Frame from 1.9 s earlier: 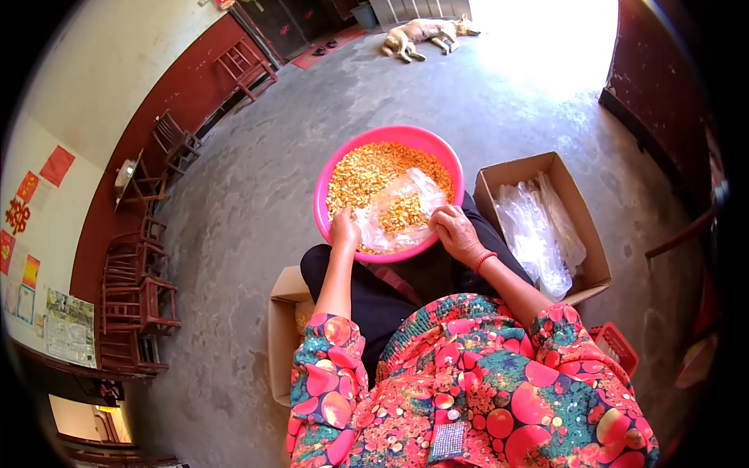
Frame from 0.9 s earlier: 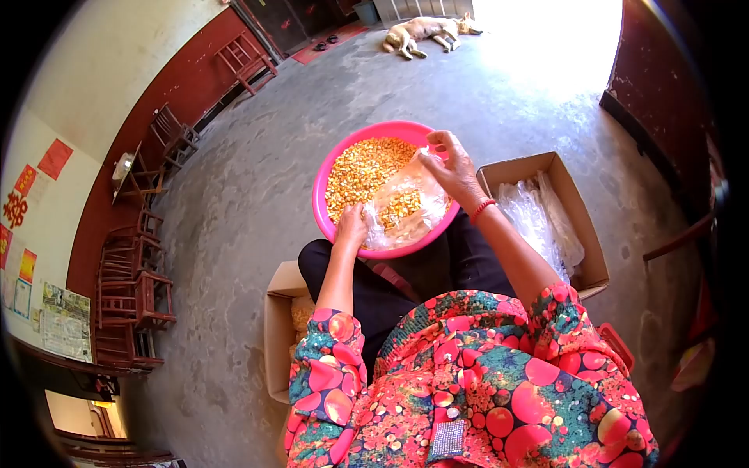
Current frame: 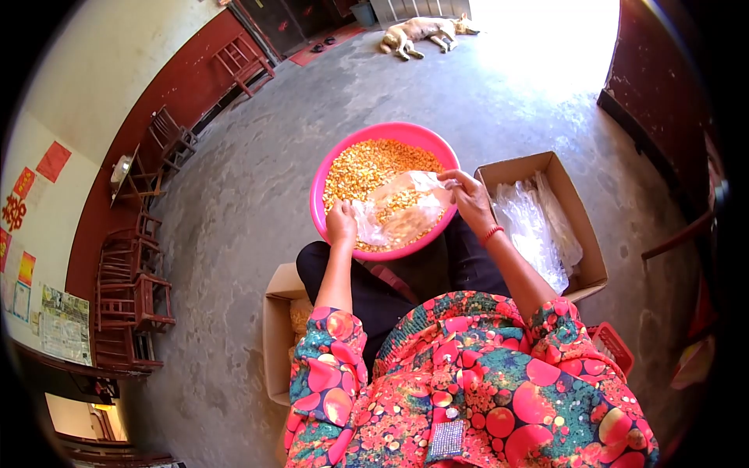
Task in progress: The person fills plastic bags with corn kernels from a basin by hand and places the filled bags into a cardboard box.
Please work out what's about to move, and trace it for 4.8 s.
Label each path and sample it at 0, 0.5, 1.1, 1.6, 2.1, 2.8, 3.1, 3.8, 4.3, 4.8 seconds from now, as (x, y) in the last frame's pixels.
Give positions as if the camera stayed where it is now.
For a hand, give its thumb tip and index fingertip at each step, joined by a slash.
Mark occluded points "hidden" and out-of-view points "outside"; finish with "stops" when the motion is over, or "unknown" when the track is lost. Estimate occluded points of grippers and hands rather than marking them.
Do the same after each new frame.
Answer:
left hand: (346, 202)/(346, 209) (355, 180)/(361, 186) (394, 186)/(399, 182) (358, 221)/(355, 211) (368, 241)/(368, 213) (372, 217)/(364, 211) (353, 207)/(354, 213) (412, 183)/(411, 197) (373, 182)/(376, 179) (360, 216)/(351, 201)
right hand: (455, 186)/(443, 179) (454, 193)/(444, 181) (453, 183)/(444, 175) (459, 182)/(449, 171) stops

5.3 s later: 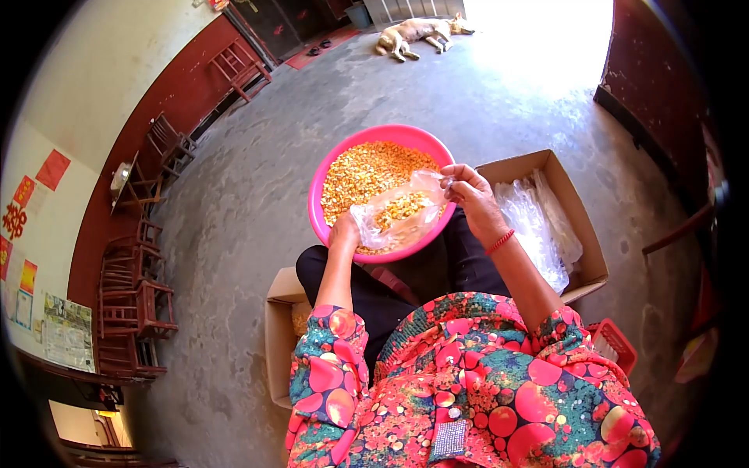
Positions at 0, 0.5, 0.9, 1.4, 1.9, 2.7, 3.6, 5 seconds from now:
clear plastic bag with corn kernels: (401, 211) (403, 211) (410, 209) (407, 207) (405, 208) (402, 210) (413, 210) (400, 162)
left hand: (368, 219)/(361, 216) (336, 199)/(343, 208) (401, 182)/(404, 194) (372, 179)/(378, 179) (357, 217)/(353, 209) (351, 209)/(349, 213) (412, 181)/(419, 192) (345, 138)/(354, 136)

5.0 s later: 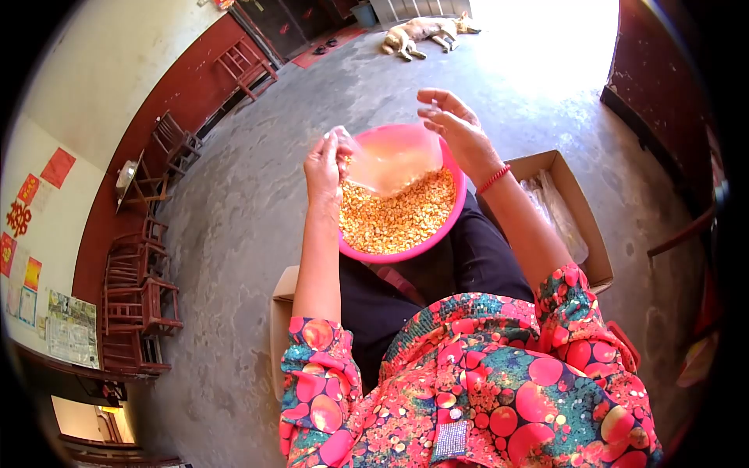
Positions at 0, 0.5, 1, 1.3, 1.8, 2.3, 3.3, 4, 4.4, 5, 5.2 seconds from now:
clear plastic bag with corn kernels: (392, 161) (395, 173) (395, 181) (380, 176) (390, 187) (383, 184) (375, 178) (375, 178) (366, 176) (370, 180) (376, 181)
left hand: (334, 137)/(344, 135) (337, 172)/(342, 160) (350, 190)/(353, 177) (348, 194)/(343, 180) (363, 204)/(341, 191) (345, 200)/(345, 192) (336, 192)/(350, 194) (333, 193)/(348, 194) (332, 191)/(346, 193) stops
right hand: (433, 115)/(424, 100) (439, 159)/(432, 136) (442, 160)/(431, 143) (381, 192)/(371, 184) (405, 174)/(400, 159) (403, 152)/(401, 154) (371, 234)/(377, 227) (374, 211)/(377, 217) (371, 172)/(369, 174) (382, 188)/(386, 185) (402, 191)/(402, 189)

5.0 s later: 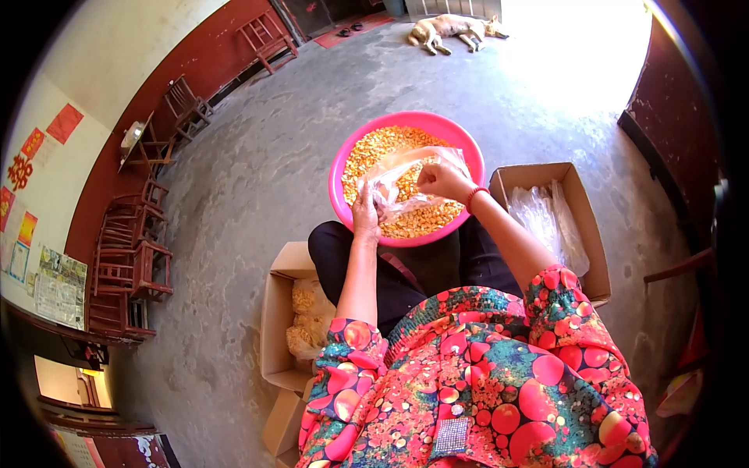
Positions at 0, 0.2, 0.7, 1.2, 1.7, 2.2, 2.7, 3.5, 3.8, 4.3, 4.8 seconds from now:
right hand: (421, 187)/(423, 184) (438, 192)/(437, 190) (424, 194)/(419, 189) (396, 230)/(403, 225) (398, 219)/(399, 220) (406, 203)/(402, 209) (403, 165)/(395, 168) (395, 223)/(390, 221) (392, 228)/(387, 221) (403, 222)/(401, 221) (409, 203)/(409, 213)

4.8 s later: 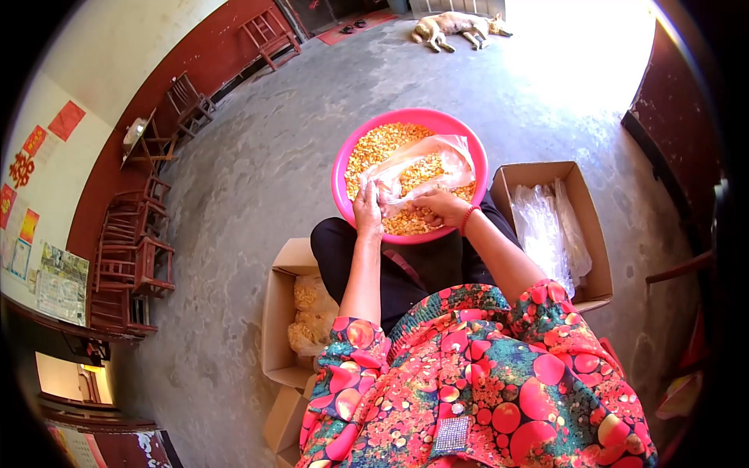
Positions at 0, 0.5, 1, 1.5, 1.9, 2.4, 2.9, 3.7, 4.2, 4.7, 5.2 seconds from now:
left hand: (371, 182)/(380, 181) (371, 181)/(380, 181) (370, 180)/(380, 181) (373, 181)/(382, 181) (372, 180)/(382, 182) (372, 180)/(382, 181) (372, 182)/(382, 182) (368, 181)/(378, 184) (390, 189)/(386, 180) (371, 181)/(379, 183) (373, 180)/(382, 181)
right hand: (413, 202)/(412, 212) (412, 154)/(410, 155) (403, 198)/(403, 210) (395, 229)/(400, 224) (401, 221)/(402, 218) (410, 199)/(404, 205) (411, 167)/(409, 152) (400, 229)/(398, 221) (397, 228)/(401, 224) (408, 202)/(404, 208) (415, 165)/(407, 166)

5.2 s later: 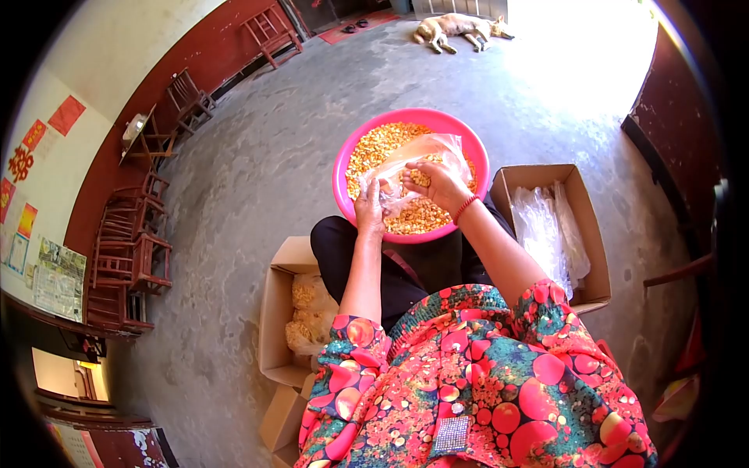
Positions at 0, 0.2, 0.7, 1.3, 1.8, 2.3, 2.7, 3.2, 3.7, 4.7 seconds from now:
left hand: (374, 179)/(383, 181) (375, 180)/(384, 182) (373, 178)/(383, 179) (375, 179)/(387, 184) (366, 178)/(372, 173) (370, 178)/(374, 174) (373, 181)/(376, 180) (364, 179)/(375, 187) (381, 180)/(391, 191) (387, 183)/(396, 189)
right hand: (417, 166)/(408, 167) (420, 163)/(417, 152) (411, 210)/(408, 213) (390, 226)/(396, 222) (403, 209)/(400, 215) (405, 173)/(405, 176) (414, 158)/(411, 155) (414, 225)/(414, 222) (399, 228)/(406, 224) (409, 197)/(414, 206)

